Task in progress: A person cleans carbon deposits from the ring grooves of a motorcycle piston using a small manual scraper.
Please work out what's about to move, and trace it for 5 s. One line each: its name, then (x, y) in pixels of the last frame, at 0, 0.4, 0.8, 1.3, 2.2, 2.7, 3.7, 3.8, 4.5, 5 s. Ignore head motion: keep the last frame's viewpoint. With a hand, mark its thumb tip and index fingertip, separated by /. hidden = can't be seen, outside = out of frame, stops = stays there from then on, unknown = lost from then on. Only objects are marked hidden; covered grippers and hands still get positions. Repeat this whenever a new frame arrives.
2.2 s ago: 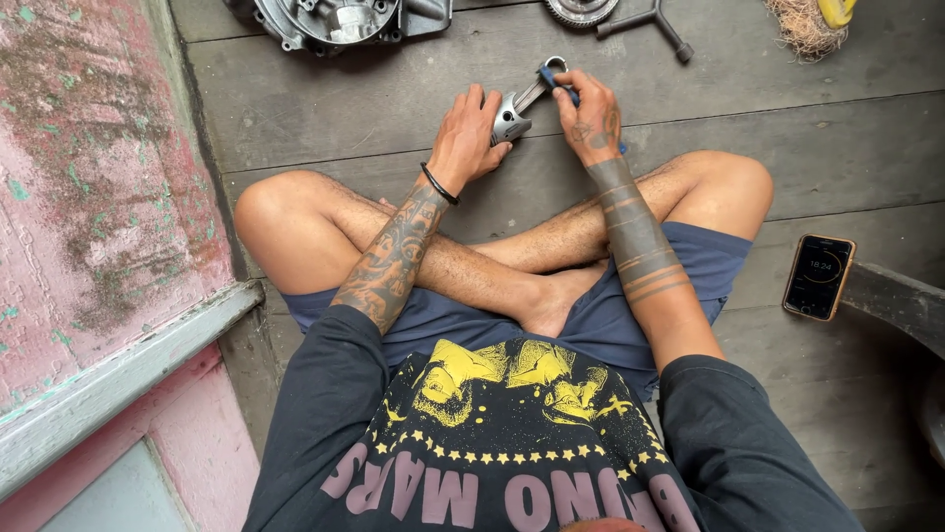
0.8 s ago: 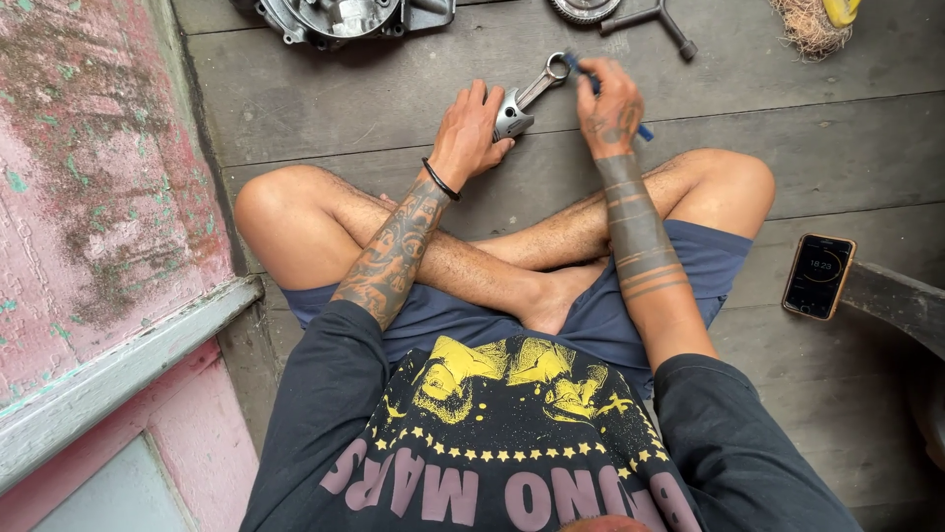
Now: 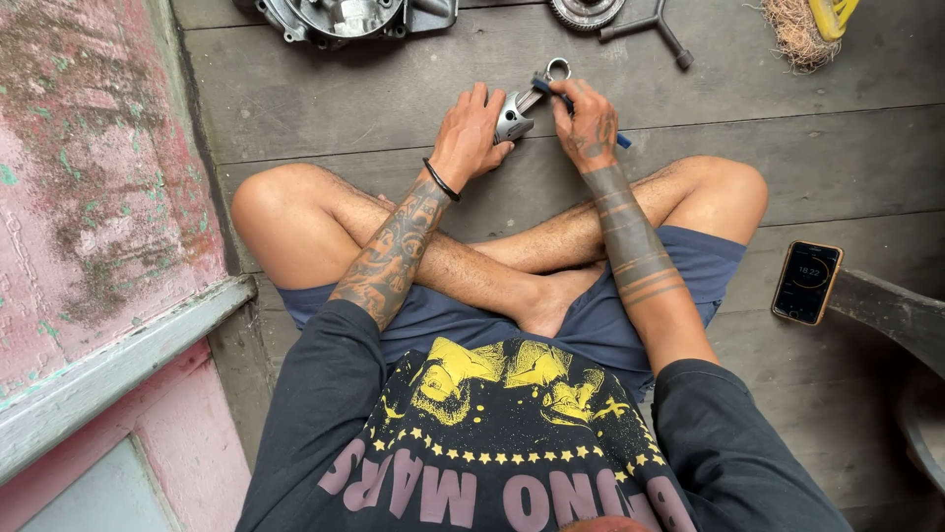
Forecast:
small blue wire brush: (570, 103) (566, 108) (566, 106) (564, 113) (561, 121) (576, 113) (576, 113) (570, 111) (562, 114) (573, 106)
right hand: (560, 101)/(553, 86) (552, 100)/(547, 89) (549, 106)/(543, 94) (546, 108)/(540, 97) (542, 121)/(534, 110) (562, 98)/(558, 93) (562, 101)/(559, 93) (556, 105)/(554, 97) (548, 113)/(541, 106) (555, 96)/(553, 88)

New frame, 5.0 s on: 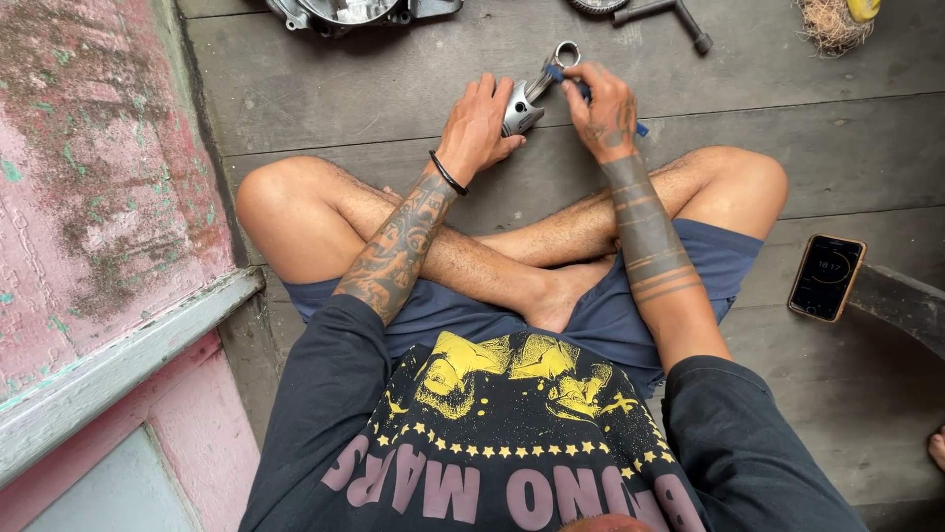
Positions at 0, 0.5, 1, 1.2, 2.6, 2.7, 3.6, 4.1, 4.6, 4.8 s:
small blue wire brush: (586, 93) (568, 105) (591, 80) (583, 87) (587, 104) (588, 106) (597, 106) (598, 104) (599, 105) (622, 92)
left hand: (516, 140)/(509, 88) (515, 140)/(512, 87) (516, 140)/(511, 87) (516, 138)/(511, 85) (502, 137)/(509, 88) (501, 135)/(511, 88) (503, 126)/(496, 70) (493, 100)/(490, 82) (499, 110)/(492, 76) (498, 133)/(495, 74)
right hand: (568, 82)/(566, 73) (553, 103)/(549, 97) (569, 65)/(568, 55) (561, 73)/(561, 66) (585, 110)/(578, 97) (585, 114)/(582, 102) (582, 113)/(584, 110) (581, 105)/(586, 110) (581, 109)/(584, 105) (611, 94)/(614, 74)

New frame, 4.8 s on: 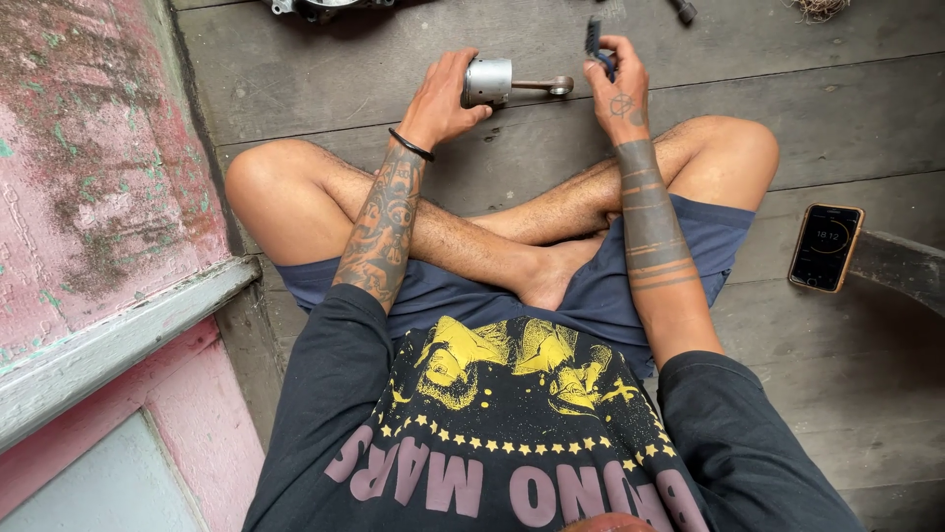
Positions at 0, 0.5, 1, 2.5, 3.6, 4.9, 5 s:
small blue wire brush: (602, 61) (607, 67) (588, 88) (583, 87) (582, 83) (547, 87) (534, 108)
left hand: (482, 111)/(476, 52) (483, 107)/(469, 67) stops
right hand: (591, 64)/(593, 43) (597, 73)/(600, 49) (581, 78)/(567, 54) (587, 83)/(578, 68) (574, 76)/(567, 62) (548, 88)/(540, 75) (524, 107)/(514, 95)

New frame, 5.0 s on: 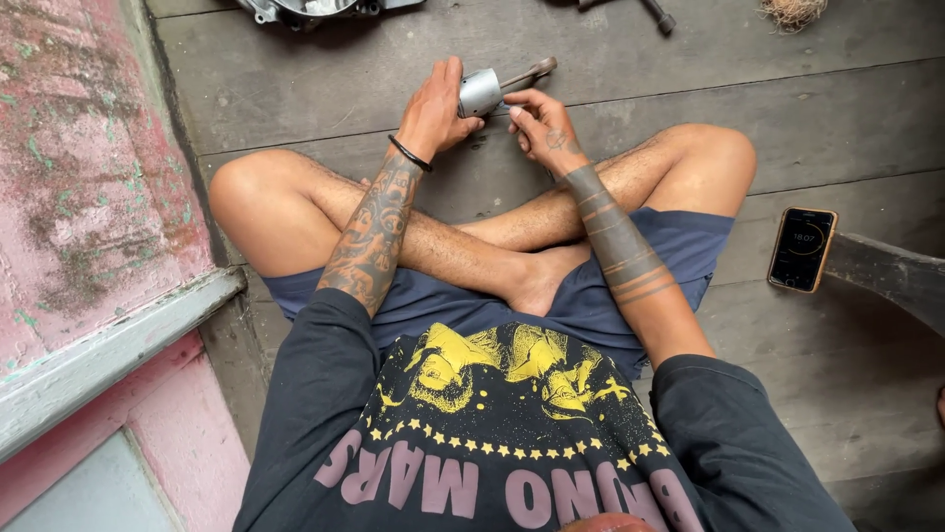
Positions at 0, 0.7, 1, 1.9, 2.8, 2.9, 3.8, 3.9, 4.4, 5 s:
small blue wire brush: (524, 112) (548, 107) (592, 80) (574, 86) (588, 95) (577, 102) (578, 110) (587, 106) (580, 92) (540, 96)
left hand: (472, 123)/(457, 71) (473, 125)/(457, 72) (474, 126)/(459, 74) (474, 125)/(459, 75) (477, 116)/(459, 74) (477, 118)/(459, 76) (480, 118)/(457, 76) (479, 111)/(455, 79) (477, 96)/(461, 57) (483, 100)/(471, 60)
right hand: (514, 112)/(504, 99) (538, 105)/(532, 94) (586, 80)/(584, 66) (561, 83)/(559, 71) (581, 88)/(575, 84) (571, 95)/(568, 90) (573, 90)/(566, 79) (588, 88)/(583, 75) (573, 95)/(569, 82) (538, 101)/(532, 84)

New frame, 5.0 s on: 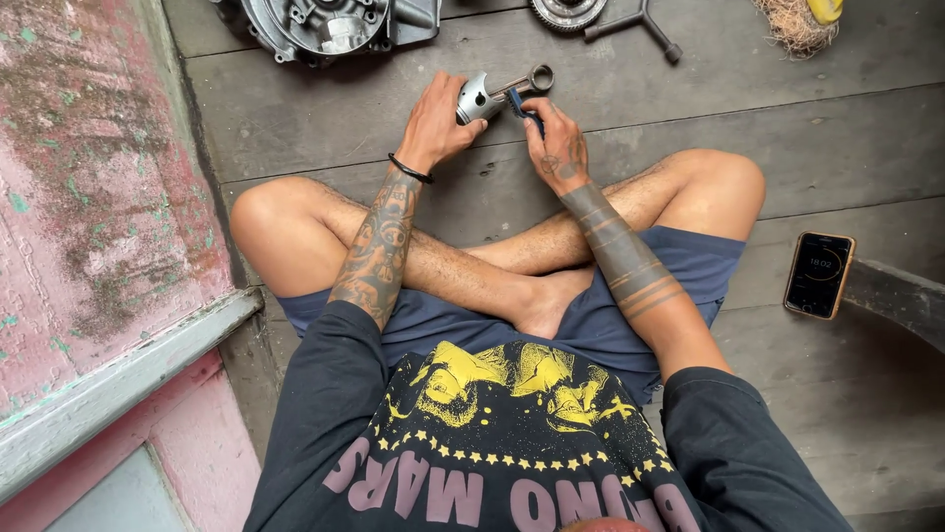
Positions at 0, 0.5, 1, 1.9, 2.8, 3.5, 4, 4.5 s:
silver piston with connecting rod: (486, 98) (491, 117) (497, 141) (500, 138) (488, 107) stops
small blue wire brush: (533, 118) (565, 115) (582, 155) (605, 160) (543, 111) (550, 113) (543, 116) (526, 124)
left hand: (479, 121)/(467, 83) (484, 143)/(472, 100) (479, 177)/(467, 111) (467, 194)/(445, 128) (478, 138)/(467, 93) stops
right hand: (531, 124)/(526, 107) (560, 112)/(555, 104) (577, 157)/(575, 142) (606, 193)/(607, 176) (554, 141)/(550, 105) (562, 140)/(557, 109) (555, 138)/(546, 108) (542, 146)/(530, 118)

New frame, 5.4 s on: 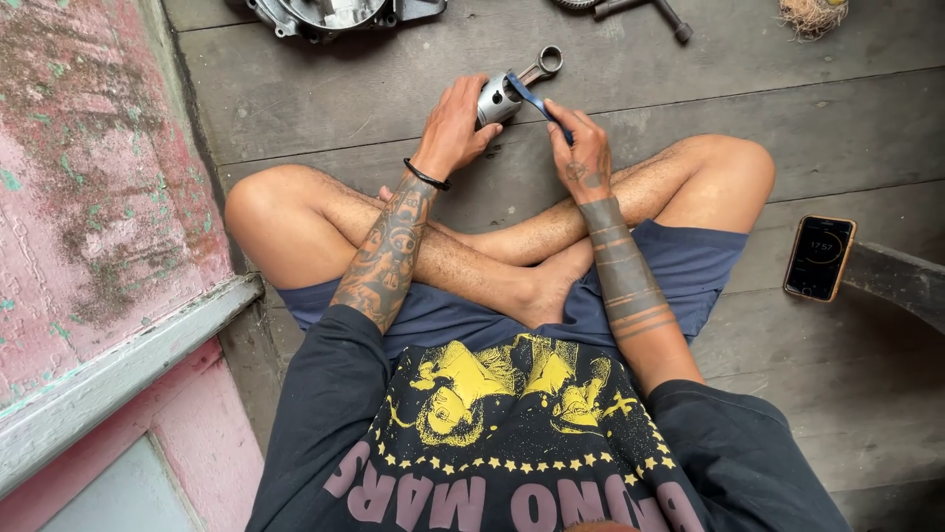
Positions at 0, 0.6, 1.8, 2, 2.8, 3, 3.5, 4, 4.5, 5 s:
small blue wire brush: (540, 106) (542, 107) (567, 98) (564, 99) (562, 101) (571, 96) (571, 95) (570, 96) (574, 91) (561, 96)
right hand: (553, 126)/(548, 101) (555, 127)/(548, 103) (574, 118)/(573, 96) (573, 117)/(571, 95) (570, 119)/(568, 98) (578, 114)/(577, 94) (578, 113)/(577, 95) (577, 113)/(576, 93) (583, 109)/(585, 87) (570, 113)/(569, 92)

